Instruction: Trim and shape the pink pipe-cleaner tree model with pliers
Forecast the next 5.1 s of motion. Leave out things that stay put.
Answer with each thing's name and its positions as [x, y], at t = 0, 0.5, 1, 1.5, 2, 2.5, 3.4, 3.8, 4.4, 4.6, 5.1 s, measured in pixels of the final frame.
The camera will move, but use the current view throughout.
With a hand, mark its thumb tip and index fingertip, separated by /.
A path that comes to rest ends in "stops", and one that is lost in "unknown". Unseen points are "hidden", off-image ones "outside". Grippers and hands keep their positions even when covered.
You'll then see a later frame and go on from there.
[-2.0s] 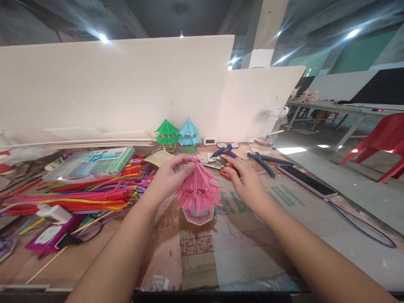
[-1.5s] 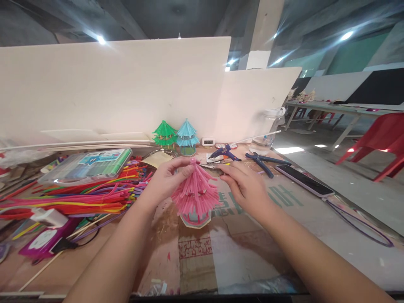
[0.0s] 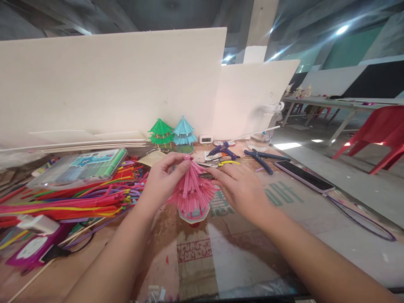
pink pipe-cleaner tree: [193, 191] [193, 191] [189, 194] [189, 192] [193, 193] [190, 179] [194, 161] stops
red-handled pliers: [213, 178] [213, 178] [214, 178] [209, 180] [207, 181] [212, 157] [213, 150] [207, 151] [214, 152] stops
left hand: [192, 160]/[193, 160] [192, 160]/[192, 161] [192, 159]/[185, 161] [192, 159]/[185, 164] [193, 162]/[191, 164] [194, 144]/[192, 148] [198, 138]/[197, 143] [196, 137]/[197, 144] [197, 137]/[198, 144] stops
right hand: [215, 178]/[205, 171] [215, 178]/[204, 171] [215, 178]/[206, 171] [211, 182]/[204, 172] [215, 181]/[203, 172] [209, 156]/[203, 148] [211, 143]/[204, 142] [209, 147]/[202, 148] [212, 145]/[205, 145] stops

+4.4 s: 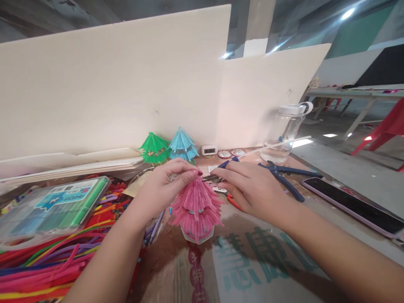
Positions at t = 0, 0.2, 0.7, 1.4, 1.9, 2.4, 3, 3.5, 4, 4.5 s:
left hand: [199, 171]/[201, 179] [200, 172]/[203, 179] [201, 173]/[205, 181] [202, 174]/[206, 180] [202, 175]/[208, 181] [202, 175]/[205, 181] [201, 174]/[202, 182] [201, 174]/[206, 180] [199, 172]/[201, 176] [191, 166]/[191, 173]

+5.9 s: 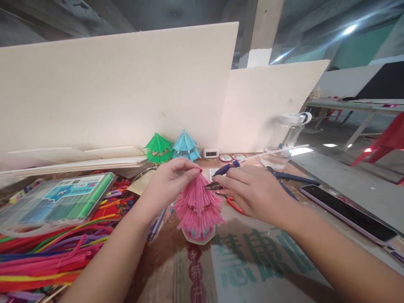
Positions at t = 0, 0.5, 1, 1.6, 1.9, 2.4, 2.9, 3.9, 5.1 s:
pink pipe-cleaner tree: [198, 209] [199, 209] [199, 209] [196, 204] [195, 204] [198, 208] [195, 203] [187, 205] [201, 219]
red-handled pliers: [226, 195] [227, 196] [226, 195] [230, 193] [228, 194] [229, 194] [231, 191] [234, 208] [237, 210]
left hand: [200, 170]/[199, 176] [202, 170]/[200, 177] [201, 170]/[200, 177] [196, 165]/[197, 171] [194, 164]/[197, 170] [200, 167]/[199, 175] [199, 168]/[199, 170] [166, 220]/[168, 215] [192, 240]/[191, 234]
right hand: [225, 186]/[213, 181] [224, 186]/[212, 182] [224, 186]/[211, 182] [228, 181]/[217, 178] [222, 186]/[212, 180] [222, 185]/[211, 181] [224, 181]/[211, 172] [241, 204]/[228, 195] [240, 216]/[231, 206]

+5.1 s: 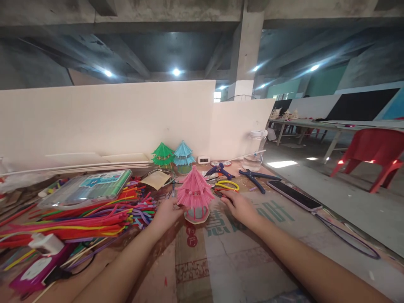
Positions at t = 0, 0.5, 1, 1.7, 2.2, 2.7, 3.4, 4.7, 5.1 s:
pink pipe-cleaner tree: [195, 194] [196, 194] [192, 191] [190, 185] [195, 189] [185, 186] [185, 183] [188, 184] [189, 185]
red-handled pliers: [221, 194] [223, 190] [223, 191] [222, 192] [223, 190] [214, 181] [210, 181] [211, 184] [211, 184]
left hand: [189, 210]/[188, 207] [191, 210]/[192, 208] [193, 210]/[191, 216] [188, 208]/[188, 214] [192, 211]/[193, 217] [184, 204]/[188, 205] [184, 199]/[188, 197] [186, 205]/[189, 208] [186, 205]/[190, 207]
right hand: [223, 197]/[217, 193] [226, 188]/[219, 183] [222, 192]/[219, 186] [220, 194]/[217, 187] [223, 190]/[220, 184] [211, 175]/[207, 171] [209, 180]/[205, 177] [211, 180]/[208, 176] [213, 180]/[207, 176]

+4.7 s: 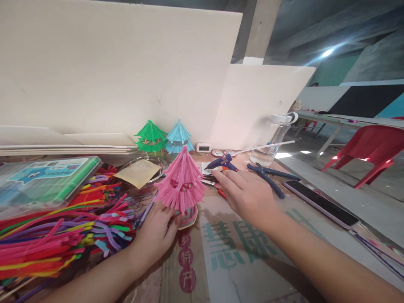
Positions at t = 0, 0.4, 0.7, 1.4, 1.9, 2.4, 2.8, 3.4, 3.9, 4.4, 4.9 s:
pink pipe-cleaner tree: [182, 184] [183, 185] [183, 185] [174, 187] [177, 186] [176, 186] [176, 187] [176, 188] [177, 188] [176, 188] [175, 183]
red-handled pliers: [218, 188] [218, 188] [218, 188] [227, 193] stops
left hand: [177, 214]/[181, 218] [178, 214]/[183, 216] [177, 215]/[181, 219] [172, 204]/[179, 203] [168, 208]/[177, 202] [168, 207]/[179, 200] [170, 207]/[177, 202] [168, 208]/[179, 200] [168, 209]/[181, 201] [168, 208]/[180, 200] [171, 203]/[178, 195]
right hand: [219, 183]/[213, 174] [221, 183]/[212, 175] [221, 183]/[213, 175] [211, 186]/[211, 202] [209, 189]/[220, 211] [208, 189]/[220, 211] [207, 190]/[219, 211] [207, 190]/[218, 211] [208, 190]/[218, 212] [208, 192]/[218, 213] [207, 191]/[210, 209]

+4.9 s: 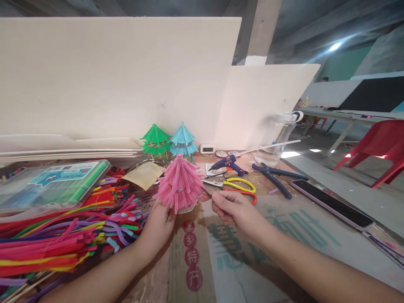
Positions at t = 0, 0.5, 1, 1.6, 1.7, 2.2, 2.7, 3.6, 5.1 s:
right hand: [211, 191]/[214, 209] [212, 191]/[221, 211] [212, 191]/[223, 211] [212, 190]/[210, 206] [211, 191]/[214, 209] [212, 190]/[219, 209] [211, 190]/[212, 206] [211, 191]/[215, 208] [212, 190]/[224, 210]

